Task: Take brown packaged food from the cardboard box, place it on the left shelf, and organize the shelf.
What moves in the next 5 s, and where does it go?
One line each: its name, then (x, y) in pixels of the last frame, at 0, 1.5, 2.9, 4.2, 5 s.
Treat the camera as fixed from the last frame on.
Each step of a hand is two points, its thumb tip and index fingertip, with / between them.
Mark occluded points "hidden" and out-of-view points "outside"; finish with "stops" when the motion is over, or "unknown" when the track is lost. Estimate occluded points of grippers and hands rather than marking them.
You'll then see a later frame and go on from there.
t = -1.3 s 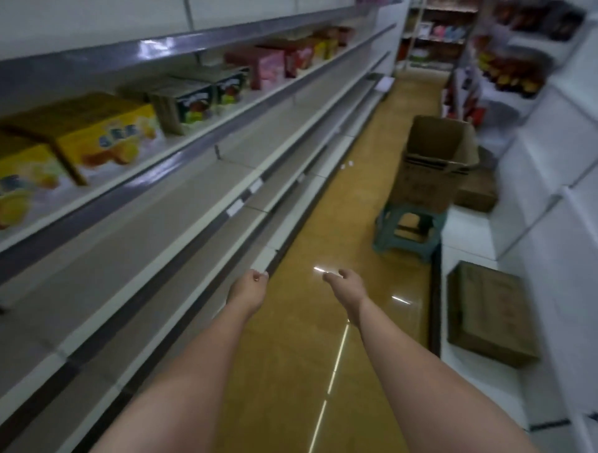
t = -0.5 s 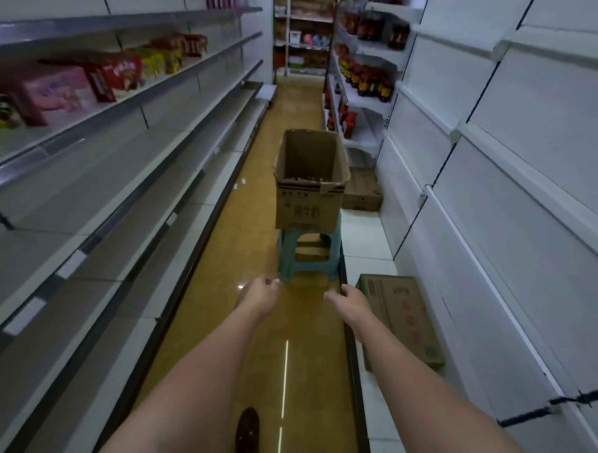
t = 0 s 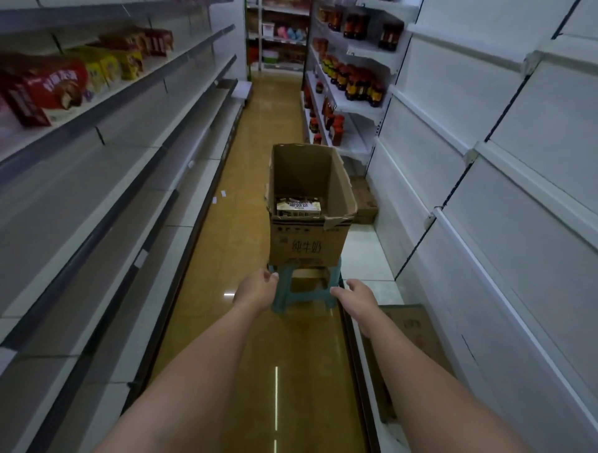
brown and white cocoa pie box: (298, 206) (298, 206) (305, 201) (268, 165) (191, 265)
left hand: (274, 271)/(269, 272) (289, 183)/(282, 187) (292, 193)/(288, 188) (266, 148)/(260, 145) (141, 275)/(143, 306)
right hand: (331, 286)/(345, 278) (317, 181)/(322, 182) (314, 209)/(322, 211) (270, 145)/(271, 148) (190, 223)/(192, 233)

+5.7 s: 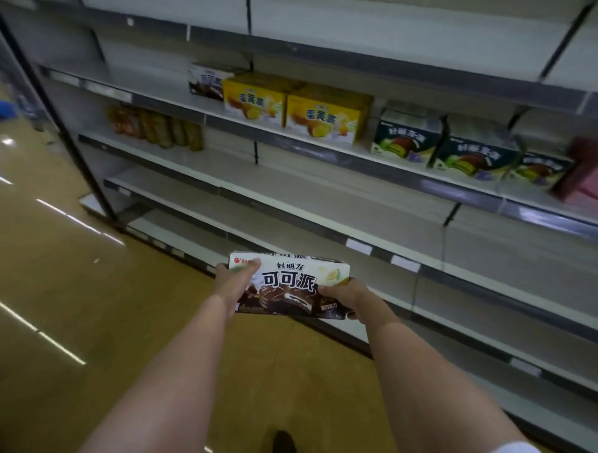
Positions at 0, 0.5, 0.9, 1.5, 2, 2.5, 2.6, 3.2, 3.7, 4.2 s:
brown and white cocoa pie box: (289, 285) (248, 226) (212, 201) (184, 159) (202, 121) (218, 110) (219, 110) (236, 114) (244, 108) (244, 106)
left hand: (261, 258)/(227, 262) (221, 209)/(207, 206) (172, 177)/(160, 177) (114, 123)/(107, 122) (137, 87)/(134, 83) (154, 72)/(153, 71) (156, 72)/(157, 71) (172, 90)/(176, 82) (182, 91)/(181, 83) (186, 90)/(185, 86)
right hand: (314, 290)/(327, 291) (268, 208)/(279, 206) (217, 179)/(236, 178) (163, 131)/(184, 134) (178, 92)/(199, 95) (189, 81)/(207, 94) (189, 81)/(205, 95) (203, 89)/(218, 99) (211, 87)/(229, 96) (206, 86)/(223, 91)

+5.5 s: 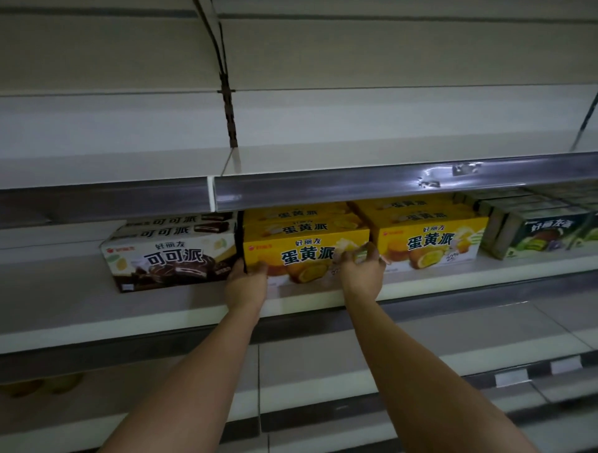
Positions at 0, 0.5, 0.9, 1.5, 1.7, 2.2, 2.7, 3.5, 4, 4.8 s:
left hand: (261, 260)/(253, 255) (266, 269)/(254, 268) (276, 265)/(268, 264) (325, 278)/(313, 275) (387, 272)/(368, 268) (538, 269)/(501, 266) (546, 246)/(509, 237) (520, 248)/(485, 232) (512, 241)/(482, 234) (554, 240)/(523, 235)
right hand: (350, 250)/(369, 244) (381, 239)/(411, 235) (378, 244)/(399, 234) (450, 279)/(465, 271) (526, 281)/(534, 271) outside outside (578, 246)/(567, 238) (592, 231)/(583, 232) outside

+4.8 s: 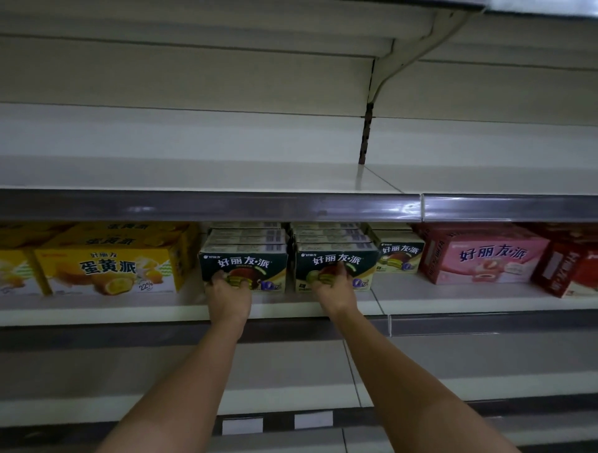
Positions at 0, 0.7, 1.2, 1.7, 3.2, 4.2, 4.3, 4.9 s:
left hand: (243, 280)/(224, 271) (342, 277)/(340, 276) (412, 256)/(405, 259) (424, 266)/(404, 257) (573, 273)/(546, 263) (566, 278)/(547, 271) (563, 278)/(546, 274) outside
right hand: (311, 279)/(338, 259) (414, 281)/(423, 270) (468, 264)/(486, 253) (474, 265)/(487, 249) outside outside outside outside

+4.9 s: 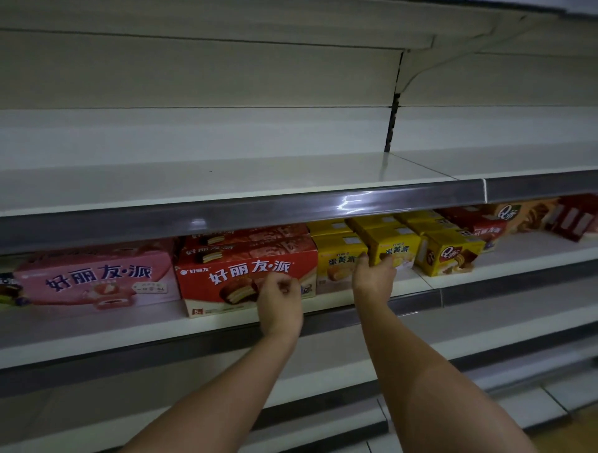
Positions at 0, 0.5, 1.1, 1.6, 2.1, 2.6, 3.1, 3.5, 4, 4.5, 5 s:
left hand: (293, 279)/(294, 282) (367, 269)/(354, 265) (374, 255)/(355, 259) (401, 253)/(389, 248) (451, 257)/(432, 245) (444, 255)/(432, 249) (441, 253)/(424, 248) (462, 246)/(457, 251) (476, 242)/(472, 246) (534, 226)/(533, 227) (528, 214)/(505, 219)
right hand: (365, 252)/(379, 255) (405, 248)/(424, 244) (385, 247)/(394, 248) (480, 231)/(487, 225) (479, 240)/(471, 238) (466, 236)/(451, 233) (498, 231)/(487, 234) (496, 235)/(491, 235) (510, 231)/(501, 230) (576, 213)/(565, 212) (556, 213)/(543, 215)

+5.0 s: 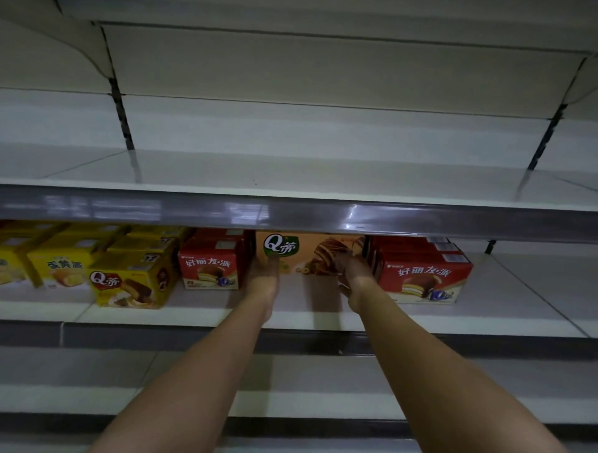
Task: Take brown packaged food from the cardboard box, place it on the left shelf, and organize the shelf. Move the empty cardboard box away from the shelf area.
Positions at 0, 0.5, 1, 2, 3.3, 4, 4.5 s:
left hand: (272, 251)/(267, 252) (277, 237)/(282, 253) (324, 259)/(325, 258) (349, 289)/(336, 293) unknown
right hand: (334, 256)/(339, 256) (319, 250)/(330, 251) (389, 254)/(377, 264) (422, 283)/(414, 287) unknown

